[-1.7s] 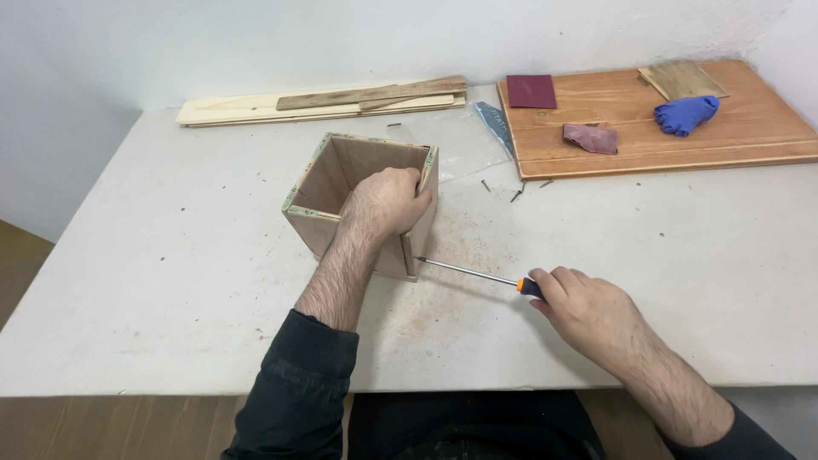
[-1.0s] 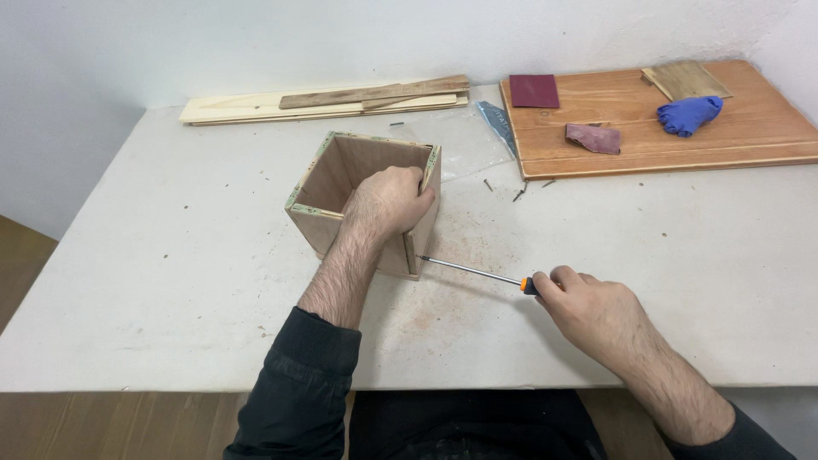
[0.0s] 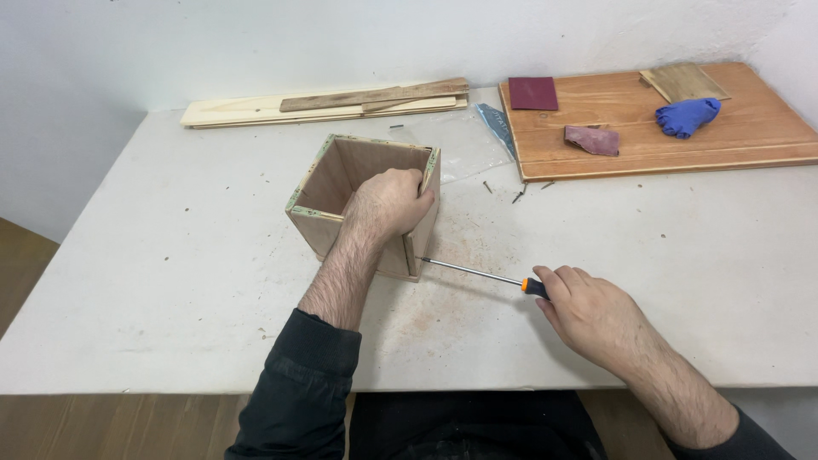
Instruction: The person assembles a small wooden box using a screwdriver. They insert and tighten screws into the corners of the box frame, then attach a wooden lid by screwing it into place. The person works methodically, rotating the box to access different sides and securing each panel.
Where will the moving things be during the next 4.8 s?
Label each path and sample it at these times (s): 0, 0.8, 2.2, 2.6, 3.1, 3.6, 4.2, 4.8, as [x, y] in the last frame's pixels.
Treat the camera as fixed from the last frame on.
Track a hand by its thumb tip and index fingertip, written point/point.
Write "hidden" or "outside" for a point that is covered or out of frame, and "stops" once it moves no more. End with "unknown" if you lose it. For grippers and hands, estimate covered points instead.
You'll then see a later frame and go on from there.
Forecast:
orange and black screwdriver: [518, 284] [518, 284] [520, 280] [521, 273] [521, 272] [529, 278] [490, 304] [487, 306]
right hand: [541, 298]/[544, 278] [546, 299]/[547, 278] [544, 295]/[545, 278] [544, 286]/[545, 269] [544, 285]/[544, 269] [551, 293]/[551, 272] [507, 308]/[508, 295] [426, 256]/[428, 251]

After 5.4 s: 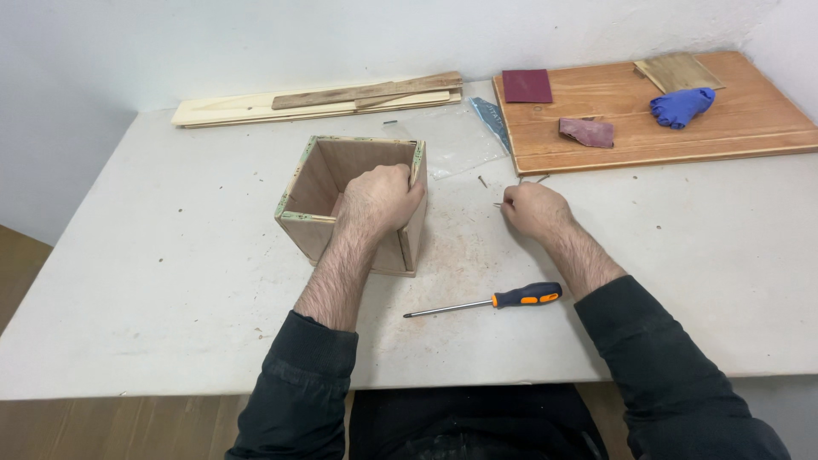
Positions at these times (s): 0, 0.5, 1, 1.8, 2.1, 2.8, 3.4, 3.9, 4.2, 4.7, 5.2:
plywood box: [351, 206] [351, 206] [352, 206] [348, 202] [377, 207] [386, 230] stops
orange and black screwdriver: [488, 302] [488, 302] [484, 303] [488, 304] [529, 278] [574, 261] [566, 266] [559, 272] [561, 274] [562, 269] [563, 262]
square plywood panel with holes: [417, 212] [417, 213] [418, 212] [415, 199] [381, 168] [381, 199] stops
left hand: [423, 176]/[404, 189] [424, 179]/[404, 191] [423, 176]/[402, 186] [402, 211]/[400, 214] [342, 180]/[350, 170] [330, 218]/[335, 209] [350, 227]/[338, 212] stops
right hand: [508, 205]/[507, 201] [486, 235]/[487, 223] [488, 295]/[491, 278] [521, 304]/[523, 287] [565, 291]/[559, 277] [622, 280]/[627, 280] [612, 282]/[614, 284] [603, 286]/[598, 297] [599, 303]/[627, 272] [608, 275]/[622, 271] [592, 294]/[603, 234]

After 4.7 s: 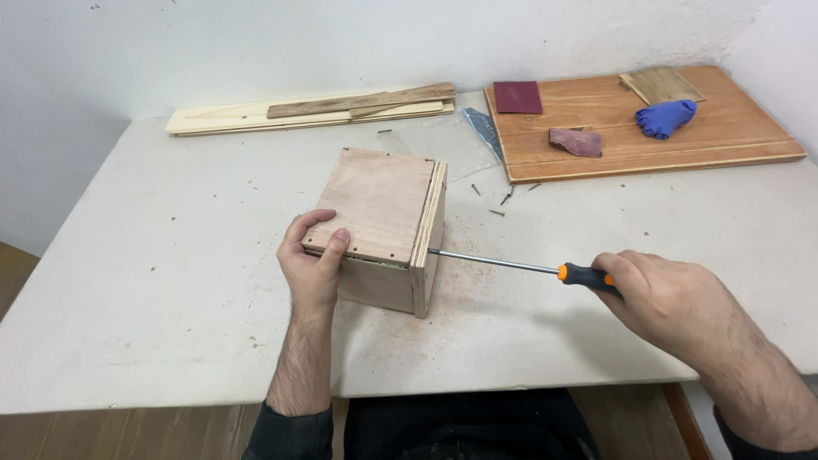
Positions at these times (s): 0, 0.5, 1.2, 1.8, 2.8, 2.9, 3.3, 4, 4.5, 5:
orange and black screwdriver: [553, 271] [554, 264] [555, 266] [558, 262] [560, 266] [560, 268] [571, 255] [551, 216] [549, 215] [553, 201]
right hand: [598, 276]/[611, 272] [583, 295]/[593, 236] [589, 268]/[608, 266] [606, 272]/[599, 252] [598, 270]/[603, 263] [605, 266]/[611, 269] [605, 261]/[614, 254] [584, 238]/[577, 220] [580, 231]/[572, 219] [581, 211]/[586, 199]

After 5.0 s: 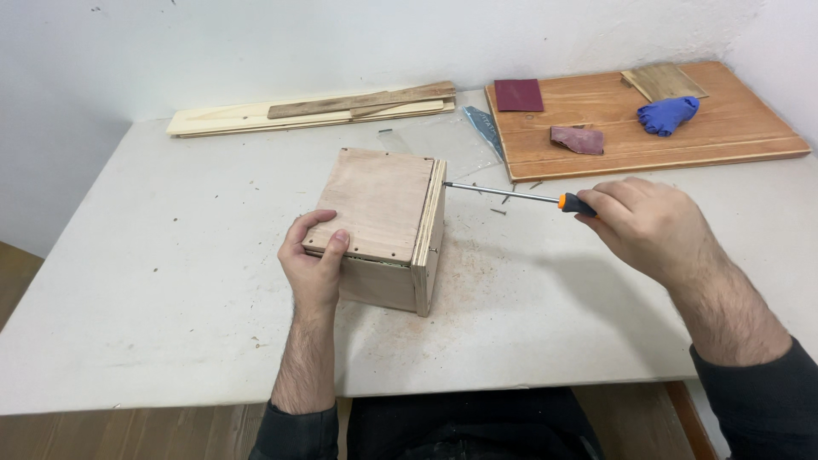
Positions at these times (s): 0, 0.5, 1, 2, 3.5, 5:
right hand: [582, 209]/[587, 197] [584, 195]/[599, 212] [573, 205]/[591, 208] [581, 199]/[591, 199] [569, 206]/[584, 181] [592, 183]/[604, 198]

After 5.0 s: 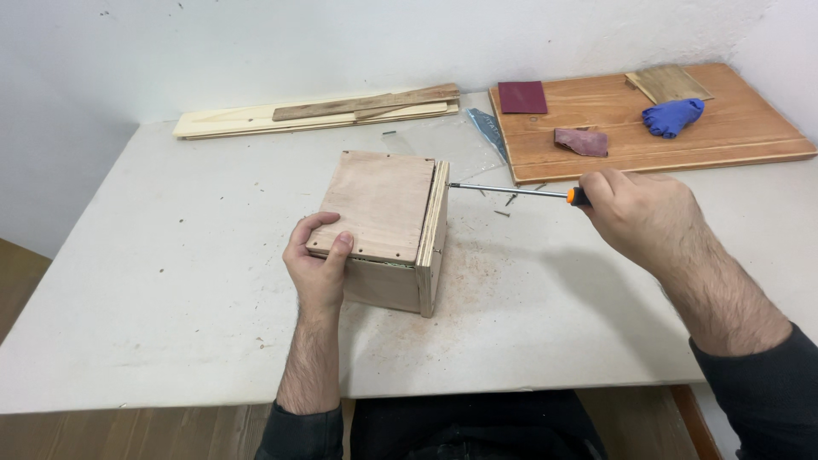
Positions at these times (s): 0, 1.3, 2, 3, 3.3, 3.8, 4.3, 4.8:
orange and black screwdriver: [562, 195] [562, 193] [542, 290] [522, 300] stops
small metal screw: [438, 252] [438, 252] [438, 252] [438, 251] [438, 249] [437, 249] [510, 189] [502, 199]
right hand: [596, 185]/[608, 200] [603, 184]/[598, 199] [552, 303]/[550, 280] [445, 244]/[438, 260] [439, 253]/[436, 251] [439, 252]/[436, 252] [514, 189]/[515, 191] [503, 217]/[506, 210]

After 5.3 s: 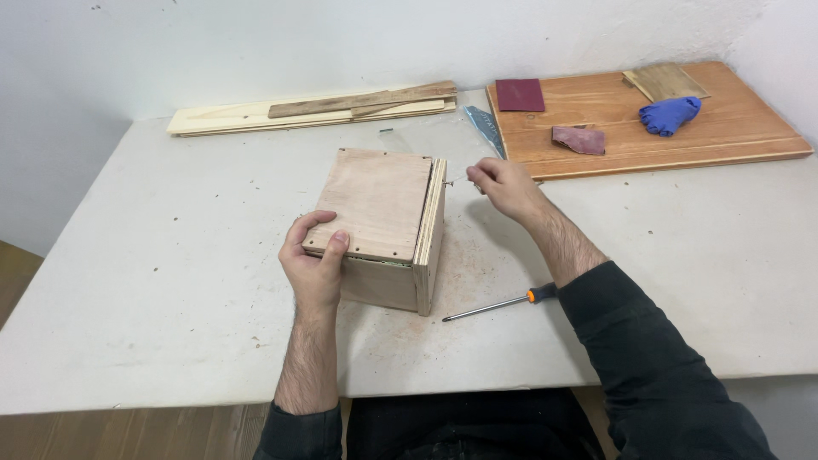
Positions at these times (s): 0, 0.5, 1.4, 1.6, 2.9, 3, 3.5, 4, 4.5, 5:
plywood box: [377, 236] [378, 237] [379, 248] [379, 248] [387, 227] [385, 229] [383, 239] [381, 243] [371, 256] [378, 253]
orange and black screwdriver: [521, 298] [521, 298] [521, 298] [521, 298] [521, 298] [521, 298] [521, 298] [521, 298] [521, 299] [545, 291]
square plywood panel with holes: [371, 204] [370, 205] [349, 200] [330, 188] [694, 227] stops
small metal screw: [449, 183] [450, 179] [512, 202] [512, 195] stops
left hand: [345, 236]/[329, 216] [346, 235]/[331, 216] [321, 226]/[304, 209] [307, 224]/[285, 211] [427, 258]/[397, 273] [433, 258]/[398, 269] [367, 266]/[294, 218] [359, 270]/[350, 250] [361, 219]/[352, 212] [370, 198]/[336, 221]
right hand: [468, 166]/[471, 179] [455, 173]/[454, 182] [509, 210]/[506, 198] [522, 216]/[519, 206] [718, 246]/[711, 245] [719, 244]/[714, 248] [703, 258]/[726, 253] [609, 289]/[600, 273] [540, 307]/[539, 279] [587, 299]/[577, 289]

